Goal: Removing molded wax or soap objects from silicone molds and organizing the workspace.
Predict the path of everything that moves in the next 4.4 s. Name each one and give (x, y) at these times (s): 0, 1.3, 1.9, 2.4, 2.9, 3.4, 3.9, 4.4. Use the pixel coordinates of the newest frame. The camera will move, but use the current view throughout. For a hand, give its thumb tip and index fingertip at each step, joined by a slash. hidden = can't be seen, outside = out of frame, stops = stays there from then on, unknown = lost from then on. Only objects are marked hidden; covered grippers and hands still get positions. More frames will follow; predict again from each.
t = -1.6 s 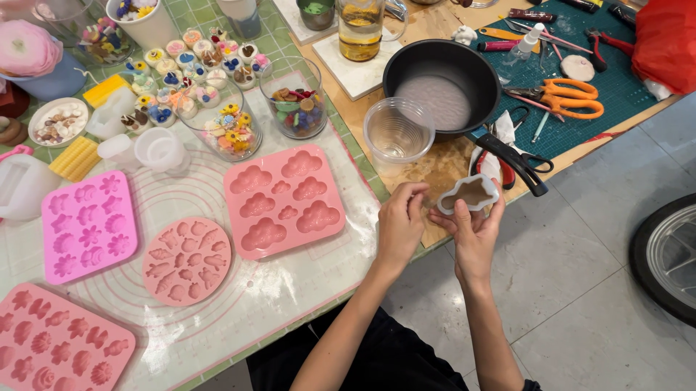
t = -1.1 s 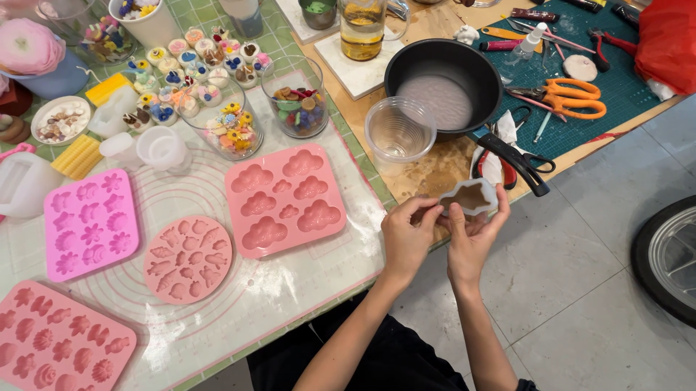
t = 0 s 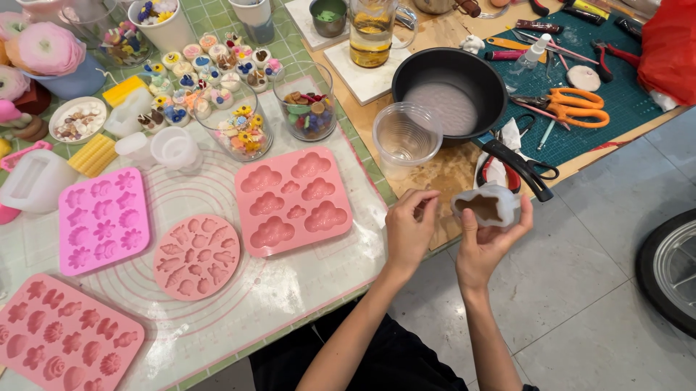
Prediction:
translucent white silicone mold: (486, 205) (459, 203) (453, 207) (470, 204) (467, 206) (478, 212) (481, 222) (479, 220)
brown molded wax figure: (480, 207) (458, 203) (450, 210) (468, 204) (465, 206) (473, 216) (480, 225) (479, 228)
left hand: (436, 198)/(435, 192) (435, 192)/(440, 188) (449, 195)/(447, 184) (459, 184)/(459, 185) (451, 182)/(445, 187) (464, 192)/(462, 191) (463, 191)/(461, 197) (455, 189)/(457, 198)
right hand: (467, 211)/(525, 194) (468, 217)/(459, 189) (454, 219)/(470, 178) (498, 201)/(471, 189) (492, 206)/(470, 205) (508, 203)/(489, 189) (518, 207)/(494, 198) (512, 208)/(491, 198)

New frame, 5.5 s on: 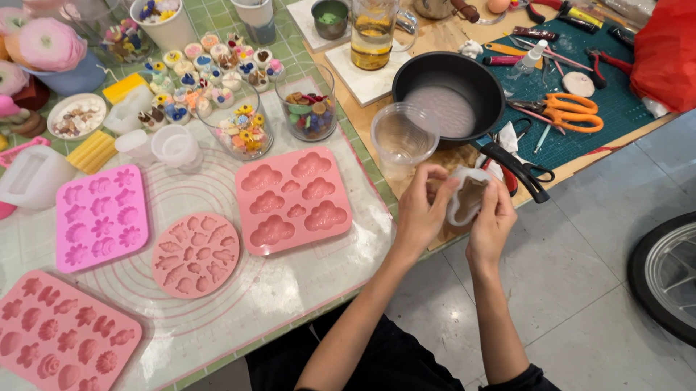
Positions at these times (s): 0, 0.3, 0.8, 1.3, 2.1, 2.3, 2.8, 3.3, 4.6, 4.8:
translucent white silicone mold: (468, 195) (465, 191) (463, 191) (464, 198) (457, 201) (454, 198) (451, 196) (460, 192) (442, 193) (445, 191)
brown molded wax figure: (469, 199) (470, 191) (467, 192) (463, 202) (463, 204) (457, 201) (444, 202) (444, 198) (387, 195) (395, 199)
left hand: (451, 183)/(441, 175) (469, 214)/(437, 191) (448, 202)/(439, 199) (437, 188)/(435, 187) (424, 184)/(428, 189) (418, 187)/(423, 188) (420, 187)/(414, 183) (455, 215)/(435, 182) (368, 190)/(400, 186) (373, 196)/(406, 195)
right hand: (492, 186)/(481, 175) (498, 186)/(487, 170) (467, 203)/(474, 174) (468, 210)/(471, 185) (468, 210)/(464, 192) (464, 211)/(461, 191) (460, 206)/(465, 176) (461, 202)/(470, 174) (437, 193)/(444, 172) (437, 190)/(432, 180)

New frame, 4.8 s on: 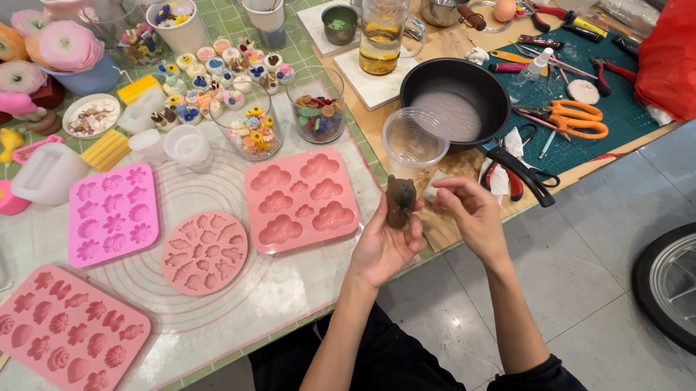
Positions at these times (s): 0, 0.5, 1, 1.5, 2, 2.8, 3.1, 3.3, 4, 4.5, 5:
brown molded wax figure: (400, 201) (424, 210) (430, 212) (426, 221) (410, 206) (402, 208) (402, 208) (395, 209) (206, 202) (147, 183) (155, 183)
left hand: (379, 197)/(411, 197) (403, 203)/(442, 233) (433, 252)/(419, 189) (437, 258)/(427, 195) (418, 242)/(397, 186) (396, 227)/(383, 197) (402, 227)/(386, 197) (398, 225)/(382, 199) (211, 206)/(202, 194) (153, 179)/(144, 184) (164, 181)/(144, 186)
right hand: (442, 193)/(437, 184) (440, 197)/(414, 183) (454, 188)/(414, 196) (449, 191)/(408, 199) (432, 207)/(413, 179) (416, 216)/(409, 188) (434, 198)/(409, 185) (422, 200)/(400, 186) (353, 239)/(341, 208) (376, 228)/(366, 212) (383, 222)/(371, 212)

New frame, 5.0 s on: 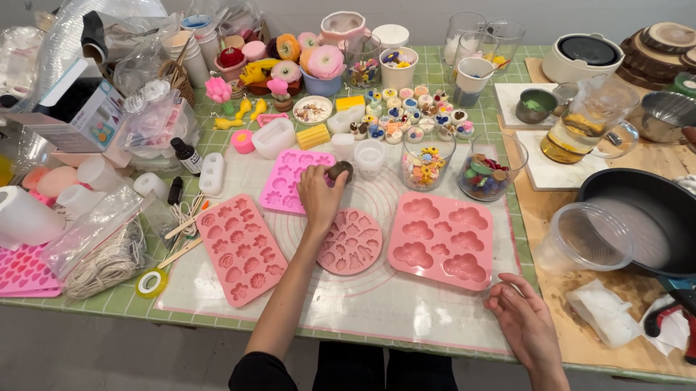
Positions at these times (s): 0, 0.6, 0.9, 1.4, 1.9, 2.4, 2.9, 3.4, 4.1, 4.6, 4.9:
brown molded wax figure: (340, 172) (348, 185) (348, 185) (347, 189) (353, 195) (356, 191) (415, 204) (429, 219) (418, 208) (419, 214) (411, 208)
left hand: (345, 173)/(329, 170) (355, 196)/(334, 191) (332, 191)/(325, 170) (350, 208)/(344, 166) (359, 210)/(349, 174) (357, 203)/(354, 179) (418, 220)/(394, 185) (421, 231)/(407, 196) (415, 216)/(415, 191) (405, 206)/(424, 197) (397, 197)/(417, 194)
right hand: (510, 293)/(500, 278) (518, 294)/(509, 278) (521, 296)/(512, 281) (519, 295)/(510, 280) (519, 294)/(510, 279) (518, 291)/(510, 275) (466, 260)/(460, 235) (433, 235)/(433, 221) (434, 241)/(433, 226) outside outside

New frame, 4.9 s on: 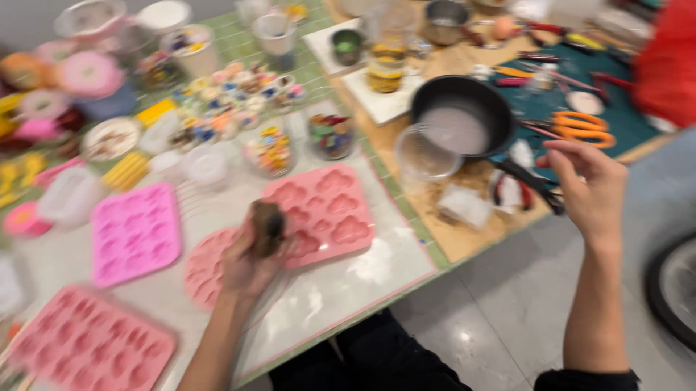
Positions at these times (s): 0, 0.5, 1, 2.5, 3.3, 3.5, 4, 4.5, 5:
brown molded wax figure: (266, 227) (271, 246) (281, 250) (279, 252) (277, 253) (278, 253) (281, 252) stops
left hand: (247, 223)/(268, 206) (248, 239)/(278, 219) (257, 240)/(285, 223) (258, 233)/(290, 226) (255, 237)/(292, 222) (257, 238)/(293, 221) (260, 233)/(292, 227) stops
right hand: (551, 155)/(546, 148) (292, 261)/(279, 214) (297, 263)/(277, 228) (306, 248)/(283, 227) (305, 246)/(279, 229) (303, 248)/(279, 229) (306, 249)/(282, 229) stops

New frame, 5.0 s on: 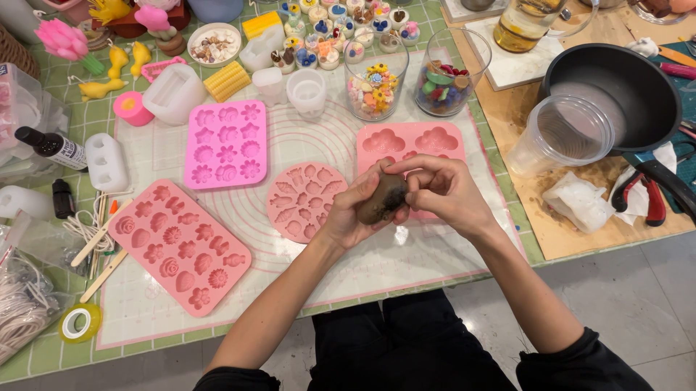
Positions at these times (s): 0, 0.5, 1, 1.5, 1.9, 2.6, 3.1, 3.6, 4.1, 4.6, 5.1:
brown molded wax figure: (383, 198) (383, 197) (381, 196) (382, 193) (386, 200) (386, 192) (387, 191) (384, 190) (391, 194) (462, 203) (494, 215)
left hand: (372, 171)/(397, 171) (372, 172)/(397, 173) (367, 172)/(398, 168) (364, 174)/(397, 176) (370, 183)/(401, 179) (371, 174)/(398, 173) (372, 173)/(396, 172) (372, 173)/(391, 170) (378, 175)/(402, 175) (447, 185)/(482, 171) (469, 198)/(521, 184)
right hand: (411, 199)/(390, 175) (409, 199)/(390, 175) (409, 193)/(389, 172) (527, 178)/(507, 183) (422, 197)/(418, 186) (414, 192)/(413, 179) (414, 191)/(414, 179) (410, 192)/(412, 179) (434, 184)/(424, 171) (561, 193)/(539, 186) (488, 244)/(507, 189)

